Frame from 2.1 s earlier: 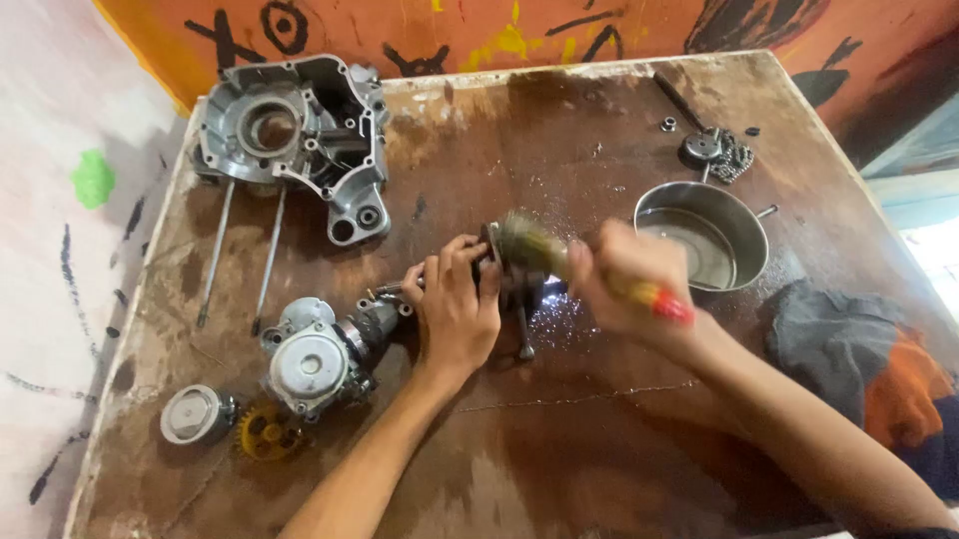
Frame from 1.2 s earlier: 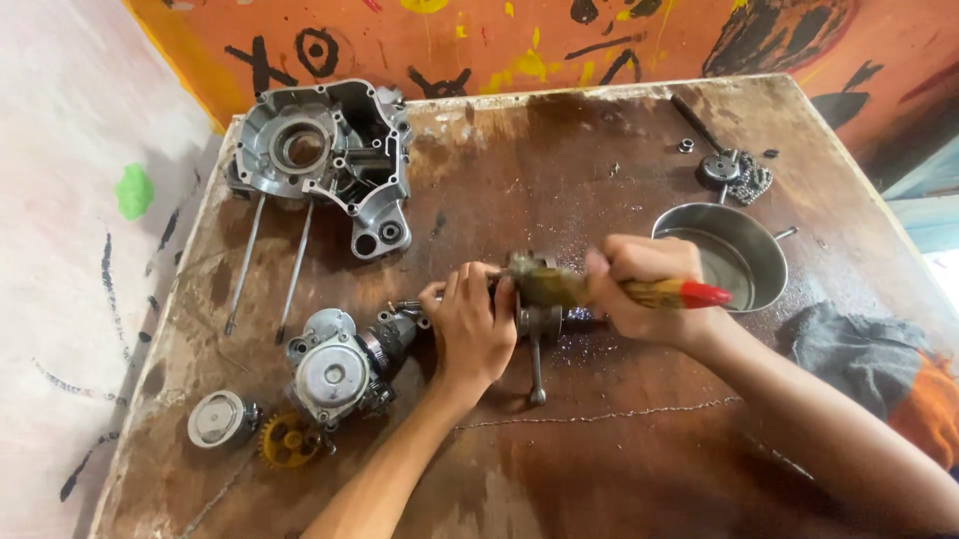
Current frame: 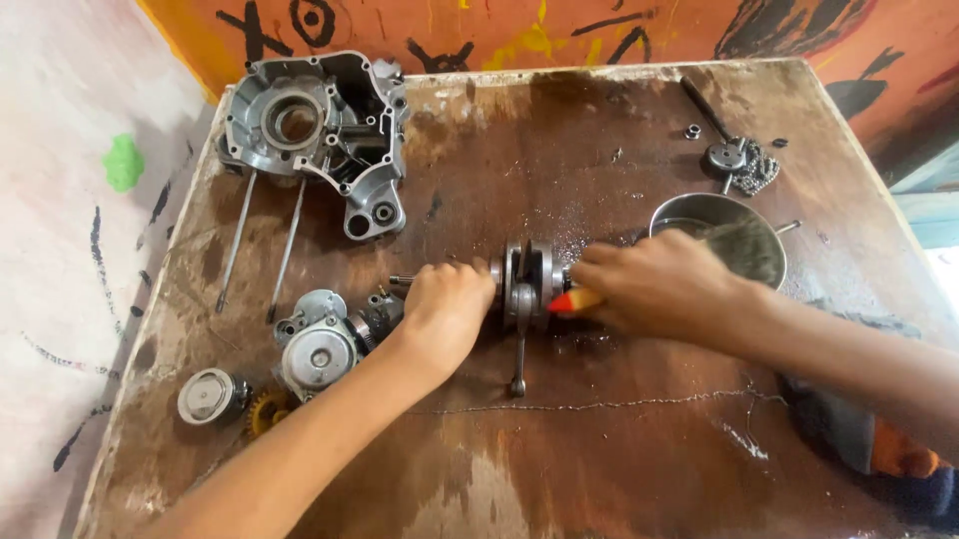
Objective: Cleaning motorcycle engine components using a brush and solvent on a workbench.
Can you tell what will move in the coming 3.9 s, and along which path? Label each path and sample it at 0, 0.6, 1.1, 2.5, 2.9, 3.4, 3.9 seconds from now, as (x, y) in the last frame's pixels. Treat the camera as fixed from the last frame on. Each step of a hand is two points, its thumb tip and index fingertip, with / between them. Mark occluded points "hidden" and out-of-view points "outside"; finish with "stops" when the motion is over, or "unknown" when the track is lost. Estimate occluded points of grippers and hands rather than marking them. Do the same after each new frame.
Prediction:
yellow paintbrush with red tip: (659, 275) (633, 210) (590, 103) (614, 44) (719, 61) (764, 129) (783, 140)
crankshaft with connecting rod: (523, 284) (527, 219) (507, 126) (482, 78) (484, 63) stops
small round metal part with holes: (725, 157) (725, 157) (725, 157) (725, 157) (725, 157) (705, 144) (702, 139)
left hand: (463, 298)/(464, 279) (458, 222)/(462, 229) (455, 148)/(459, 154) (453, 95)/(454, 38) (526, 91)/(531, 60) (710, 162)/(714, 122) (720, 128)/(696, 122)
right hand: (597, 312)/(585, 273) (590, 227)/(596, 217) (545, 132)/(562, 120) (603, 65)/(606, 54) (704, 78)/(707, 67) (740, 144)/(740, 145) (757, 109)/(761, 140)

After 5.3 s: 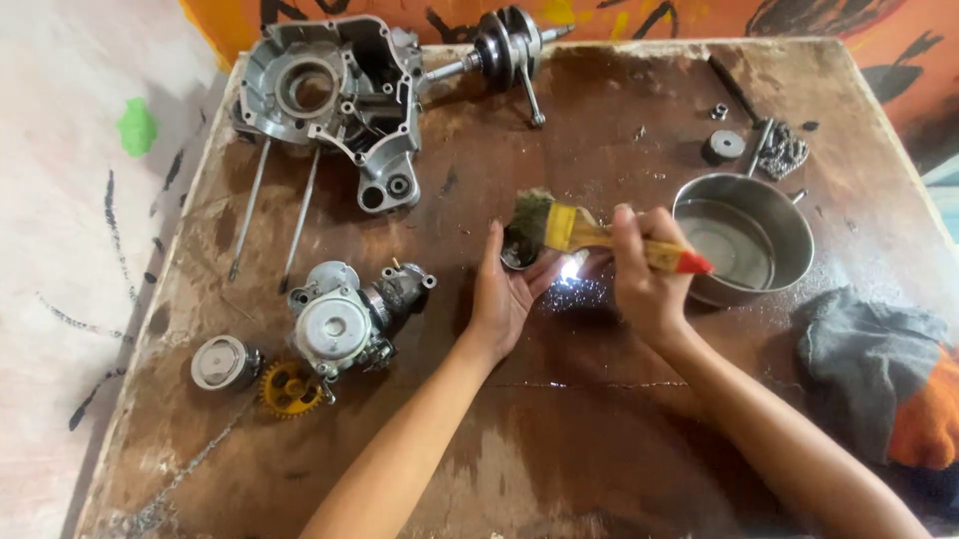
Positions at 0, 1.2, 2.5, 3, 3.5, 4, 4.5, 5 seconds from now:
yellow paintbrush with red tip: (602, 238) (596, 272) (597, 282) (599, 284) (597, 289) (600, 293) (593, 303) (594, 302)
left hand: (491, 225)/(535, 221) (480, 222)/(516, 203) (474, 221)/(531, 205) (479, 225)/(537, 231) (463, 228)/(537, 218) (500, 226)/(537, 208) (493, 223)/(522, 211) (495, 221)/(532, 209)
right hand: (620, 218)/(621, 241) (605, 251)/(611, 272) (591, 269)/(606, 280) (598, 266)/(611, 278) (595, 274)/(610, 285) (600, 276)/(612, 286) (593, 281)/(608, 289) (585, 288)/(601, 300)

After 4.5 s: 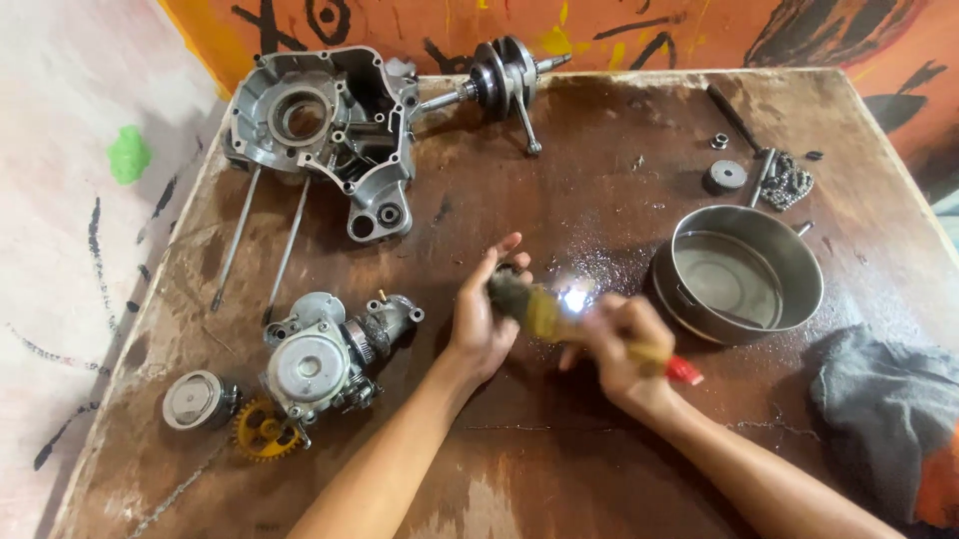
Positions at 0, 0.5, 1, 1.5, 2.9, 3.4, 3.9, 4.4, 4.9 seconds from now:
yellow paintbrush with red tip: (590, 332) (591, 332) (573, 341) (593, 308) (578, 335) (577, 337) (581, 329) stops
small round metal part with holes: (508, 286) (513, 289) (500, 286) (520, 267) (518, 266) (523, 268) (515, 262) (513, 264) (522, 262)
left hand: (490, 248)/(520, 237) (492, 247)/(529, 235) (420, 245)/(512, 234) (490, 243)/(538, 237) (490, 247)/(539, 255) (489, 247)/(539, 261) (479, 247)/(520, 247) (481, 248)/(527, 254) (494, 250)/(537, 255)
right hand: (590, 310)/(606, 318) (582, 317)/(598, 330) (564, 330)/(580, 342) (591, 306)/(607, 321) (585, 320)/(597, 330) (580, 322)/(597, 330) (588, 319)/(599, 329) (582, 321)/(595, 328) (591, 323)/(606, 330)

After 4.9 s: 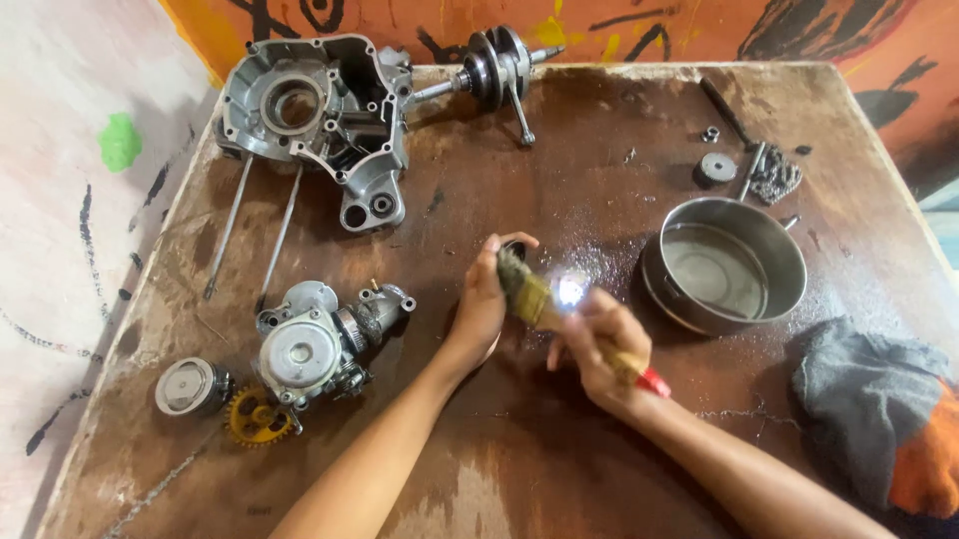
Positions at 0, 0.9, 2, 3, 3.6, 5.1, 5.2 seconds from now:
yellow paintbrush with red tip: (578, 326) (592, 309) (570, 314) (590, 301) (566, 321) (675, 226) (598, 253)
left hand: (486, 245)/(529, 251) (479, 238)/(500, 244) (479, 241)/(520, 228) (481, 241)/(521, 229) (469, 236)/(516, 221) (477, 240)/(515, 229) (475, 242)/(518, 240)
right hand: (582, 318)/(596, 324) (581, 310)/(588, 317) (569, 309)/(585, 313) (585, 304)/(604, 309) (574, 313)/(591, 319) (686, 187)/(702, 220) (608, 222)/(619, 245)

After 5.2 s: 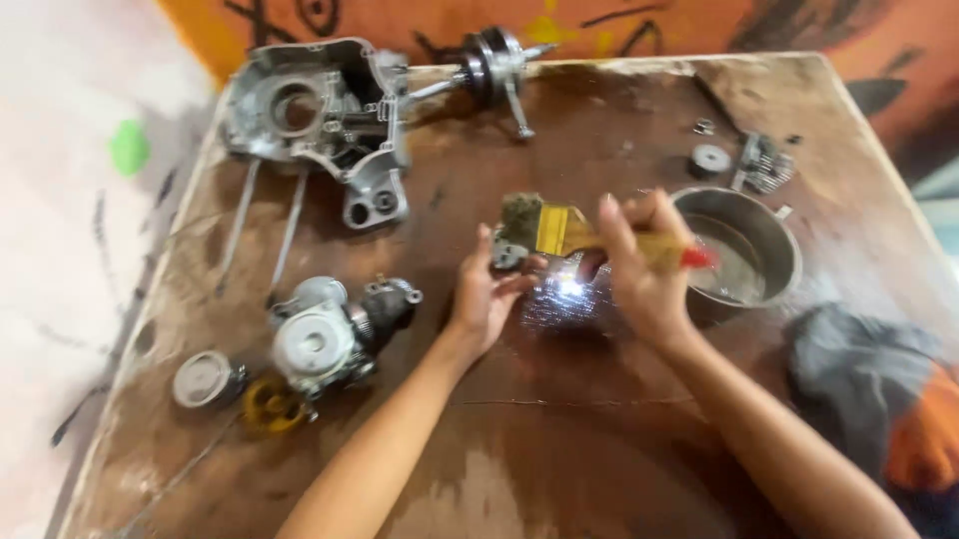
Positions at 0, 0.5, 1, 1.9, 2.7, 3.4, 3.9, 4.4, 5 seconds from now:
yellow paintbrush with red tip: (599, 240) (570, 281) (578, 280) (572, 281) (567, 296) (566, 295) (566, 288) (570, 291) (575, 296)
left hand: (477, 233)/(519, 230) (467, 224)/(512, 209) (473, 223)/(516, 209) (478, 226)/(518, 212) (466, 219)/(516, 204) (456, 225)/(509, 208) (481, 227)/(491, 199) (458, 221)/(524, 233) (466, 222)/(517, 250)
right hand: (608, 209)/(620, 231) (581, 267)/(593, 282) (592, 267)/(603, 280) (575, 272)/(592, 281) (561, 285)/(583, 296) (562, 288)/(579, 297) (568, 279)/(584, 287) (569, 286)/(588, 296) (581, 282)/(597, 291)

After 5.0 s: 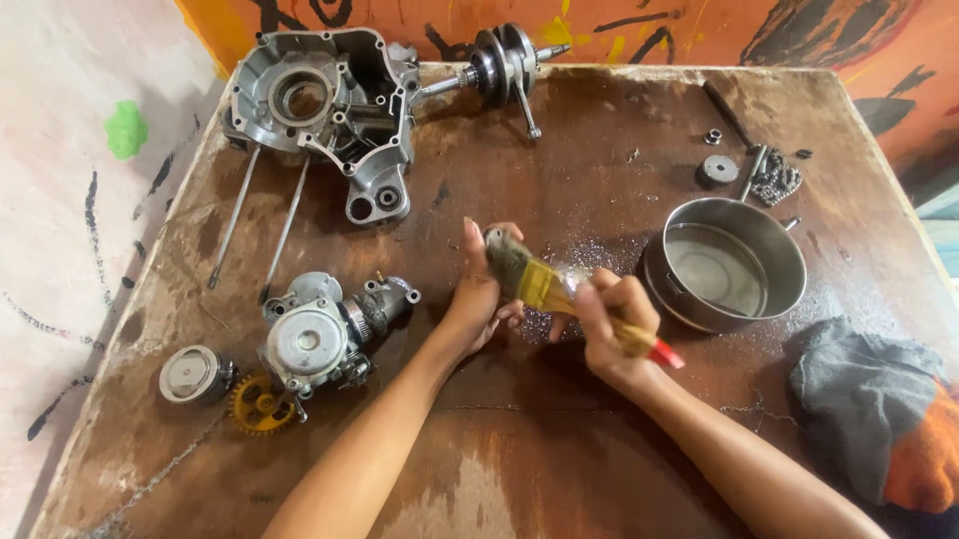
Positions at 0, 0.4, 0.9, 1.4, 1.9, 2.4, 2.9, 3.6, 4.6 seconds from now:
yellow paintbrush with red tip: (578, 302) (575, 298) (573, 303) (574, 306) (561, 319) (568, 323) (572, 298) (579, 290) (589, 290)
left hand: (470, 224)/(521, 254) (474, 224)/(528, 254) (449, 218)/(532, 242) (479, 226)/(506, 206) (473, 226)/(506, 222) (463, 220)/(517, 227) (470, 221)/(522, 223) (477, 226)/(519, 240) (469, 226)/(531, 231)
right hand: (586, 289)/(602, 299) (578, 293)/(597, 303) (567, 293)/(585, 304) (577, 293)/(593, 309) (555, 313)/(573, 324) (555, 313)/(570, 323) (570, 293)/(584, 307) (555, 281)/(552, 249) (591, 272)/(569, 254)

